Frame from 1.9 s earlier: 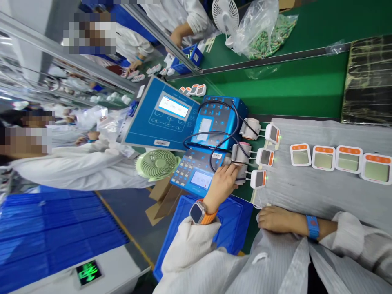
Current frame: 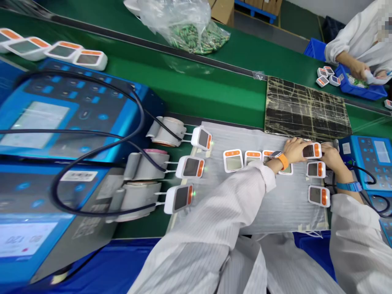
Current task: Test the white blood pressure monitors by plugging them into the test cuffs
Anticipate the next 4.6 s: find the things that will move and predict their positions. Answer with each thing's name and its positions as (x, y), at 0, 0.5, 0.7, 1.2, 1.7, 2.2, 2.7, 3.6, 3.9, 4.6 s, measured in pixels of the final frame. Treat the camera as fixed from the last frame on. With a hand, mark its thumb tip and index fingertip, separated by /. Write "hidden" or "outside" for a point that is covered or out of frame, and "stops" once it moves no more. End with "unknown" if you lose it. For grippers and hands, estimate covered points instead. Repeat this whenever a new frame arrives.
white and orange blood pressure monitor: (312, 150) (313, 150) (314, 151) (306, 148) (313, 160) (308, 145) (303, 131) (357, 103) (357, 103) hidden
white and orange blood pressure monitor: (316, 169) (316, 169) (316, 169) (316, 169) (316, 169) (322, 171) (328, 147) (338, 108) stops
white and orange blood pressure monitor: (287, 169) (287, 169) (287, 169) (287, 169) (287, 169) (287, 169) (287, 169) (313, 171) (311, 150) (308, 151)
left hand: (306, 159)/(312, 142) (306, 160)/(313, 141) (306, 160)/(313, 141) (305, 153)/(310, 140) (310, 170)/(313, 157) (314, 174)/(320, 165) (297, 140)/(299, 130) (293, 170)/(317, 165) (302, 161)/(307, 145) (300, 164)/(302, 145)
right hand: (315, 153)/(315, 155) (317, 154)/(316, 155) (317, 153)/(317, 154) (326, 175)/(324, 176) (326, 173)/(323, 174) (326, 172)/(323, 172) (338, 197)/(333, 188) (305, 164)/(301, 167) (315, 152)/(312, 151) (308, 150)/(305, 151)

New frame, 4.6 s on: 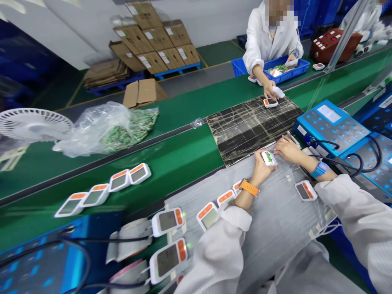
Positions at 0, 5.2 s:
left hand: (276, 168)/(265, 153) (296, 196)/(287, 175)
right hand: (275, 151)/(274, 152) (292, 180)/(291, 173)

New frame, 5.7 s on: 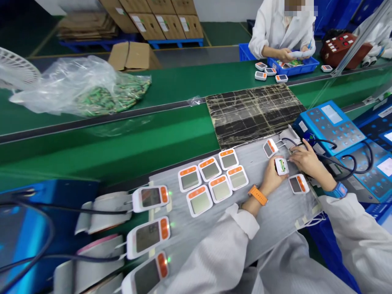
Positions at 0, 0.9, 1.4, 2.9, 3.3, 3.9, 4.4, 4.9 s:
white and orange blood pressure monitor: (298, 184) (298, 184) (298, 184) (309, 183) (309, 182) (265, 94) stops
white and orange blood pressure monitor: (228, 159) (228, 159) (228, 159) (228, 159) (228, 159) (228, 159) (270, 173) (295, 188)
left hand: (289, 177)/(282, 159) (291, 176)/(282, 156) (291, 176)/(283, 157) (309, 197)/(303, 174) (308, 197)/(304, 174) (244, 142)/(235, 132) (275, 181)/(268, 162) (301, 199)/(294, 180)
right hand: (292, 158)/(289, 161) (290, 161)/(287, 163) (290, 164)/(289, 168) (314, 180)/(305, 179) (313, 178)/(307, 180) (303, 180)/(300, 176) (303, 180)/(297, 183) (302, 179)/(298, 184)

